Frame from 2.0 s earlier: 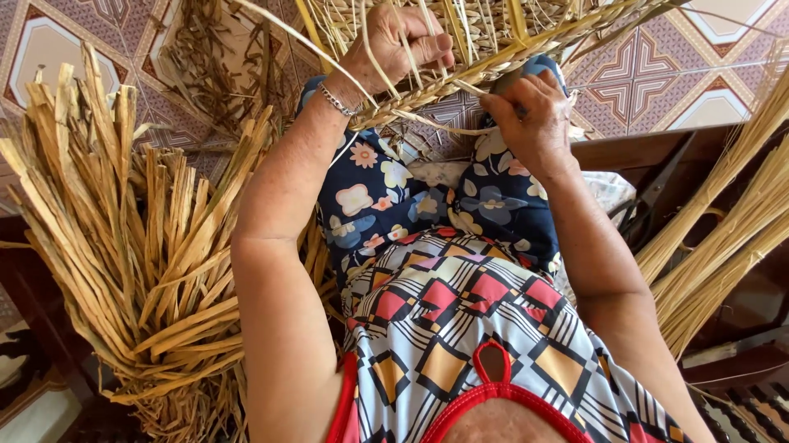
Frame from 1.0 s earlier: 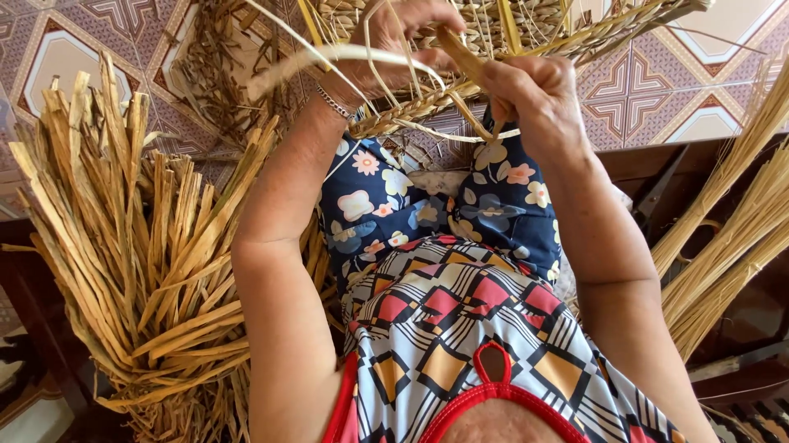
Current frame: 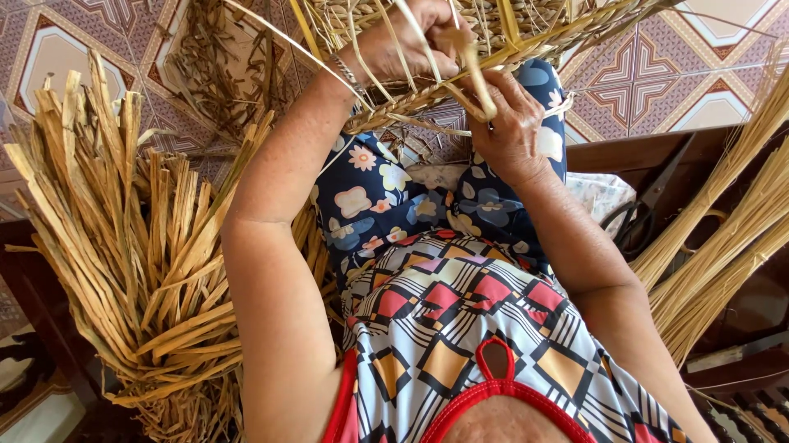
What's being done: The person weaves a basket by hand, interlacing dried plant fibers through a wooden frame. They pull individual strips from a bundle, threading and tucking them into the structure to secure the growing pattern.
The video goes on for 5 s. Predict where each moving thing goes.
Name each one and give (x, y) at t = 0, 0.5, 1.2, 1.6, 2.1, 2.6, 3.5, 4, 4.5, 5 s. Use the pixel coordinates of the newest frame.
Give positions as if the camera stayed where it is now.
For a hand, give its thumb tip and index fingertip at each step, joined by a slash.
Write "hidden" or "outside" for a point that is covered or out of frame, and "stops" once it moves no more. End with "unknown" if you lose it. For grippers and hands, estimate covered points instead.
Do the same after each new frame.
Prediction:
tan dried fiber strip: (477, 76) (480, 75) (472, 108) (521, 128) (466, 110) (604, 43) (477, 58) (471, 74) stops
left hand: (456, 70)/(458, 49) (456, 71)/(449, 53) (450, 62)/(451, 50) (438, 87)/(461, 61) (448, 100)/(450, 76) (431, 79)/(455, 60) (446, 34)/(451, 20) (467, 68)/(473, 52) (470, 71)/(480, 57) (467, 73)/(476, 62)
right hand: (470, 102)/(466, 77) (468, 94)/(471, 77) (501, 130)/(508, 129) (564, 161)/(576, 138) (478, 115)/(488, 124) (598, 85)/(600, 51) (509, 65)/(506, 71) (488, 97)/(490, 82) (495, 95)/(497, 76) (492, 90)/(496, 74)

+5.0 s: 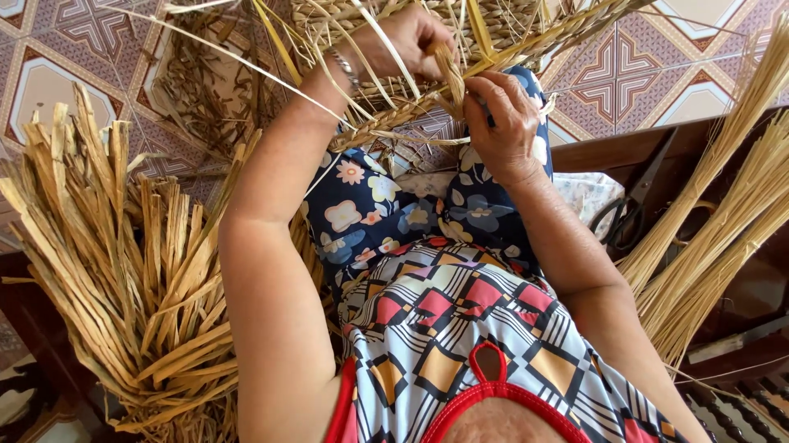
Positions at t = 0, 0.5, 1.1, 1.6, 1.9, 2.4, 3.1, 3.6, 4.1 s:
tan dried fiber strip: (452, 76) (444, 77) (492, 105) (504, 102) (515, 97) (479, 80) (491, 142) (494, 56) (455, 53)
left hand: (447, 78)/(455, 67) (451, 74)/(453, 63) (430, 82)/(459, 69) (446, 93)/(456, 72) (458, 77)/(455, 70) (456, 54)/(451, 63) (442, 23)/(458, 19) (453, 66)/(439, 5) (447, 40)/(443, 33)
right hand: (470, 94)/(472, 78) (460, 88)/(469, 87) (534, 122)/(535, 124) (550, 111)/(556, 114) (571, 123)/(582, 112) (482, 78)/(504, 88) (508, 139)/(495, 116) (523, 45)/(516, 81) (499, 76)/(493, 78)

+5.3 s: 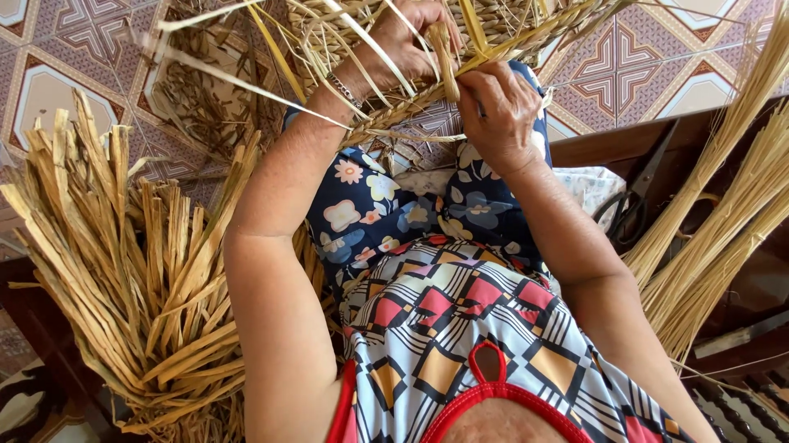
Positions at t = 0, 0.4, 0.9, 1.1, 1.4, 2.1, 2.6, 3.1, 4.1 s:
tan dried fiber strip: (446, 68) (466, 100) (490, 124) (468, 96) (468, 94) (535, 73) (466, 80) (466, 58) (450, 90)
left hand: (456, 67)/(455, 45) (448, 59)/(457, 51) (445, 97)/(453, 69) (447, 98)/(447, 73) (447, 96)/(445, 73) (433, 66)/(448, 47) (455, 67)/(446, 43) (439, 54)/(437, 52) (428, 69)/(436, 73)
right hand: (462, 80)/(465, 75) (495, 134)/(499, 135) (505, 142)/(510, 125) (472, 102)/(474, 100) (473, 101)/(483, 109) (559, 63)/(545, 71) (472, 50)/(471, 77) (461, 95)/(471, 82) (450, 98)/(448, 84)

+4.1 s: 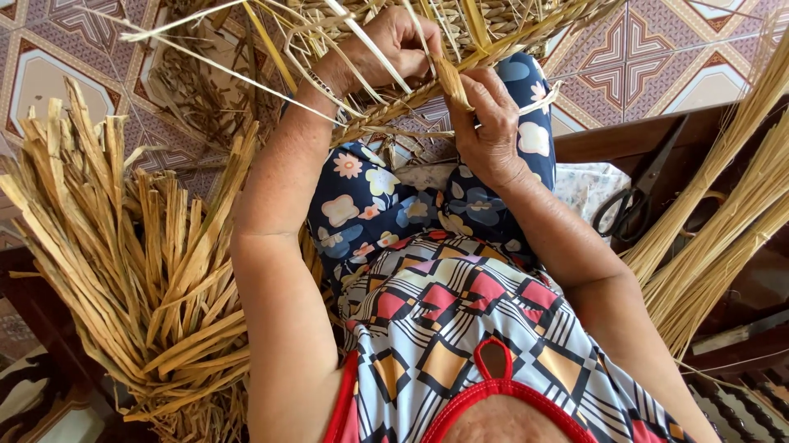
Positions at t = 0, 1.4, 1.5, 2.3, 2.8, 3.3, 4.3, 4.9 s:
tan dried fiber strip: (452, 84) (467, 82) (445, 82) (488, 121) (470, 86) (503, 91) (452, 46) (472, 58)
left hand: (430, 62)/(438, 66) (453, 64)/(454, 40) (452, 62)/(457, 38) (433, 75)/(452, 55) (448, 85)/(446, 64) (435, 77)/(460, 40) (451, 39)/(460, 25) (467, 60)/(467, 31)
right hand: (453, 92)/(450, 77) (469, 95)/(467, 75) (470, 89)/(472, 73) (525, 172)/(528, 170) (477, 104)/(485, 104) (514, 93)/(508, 86) (489, 71)/(489, 63) (486, 79)/(488, 65)

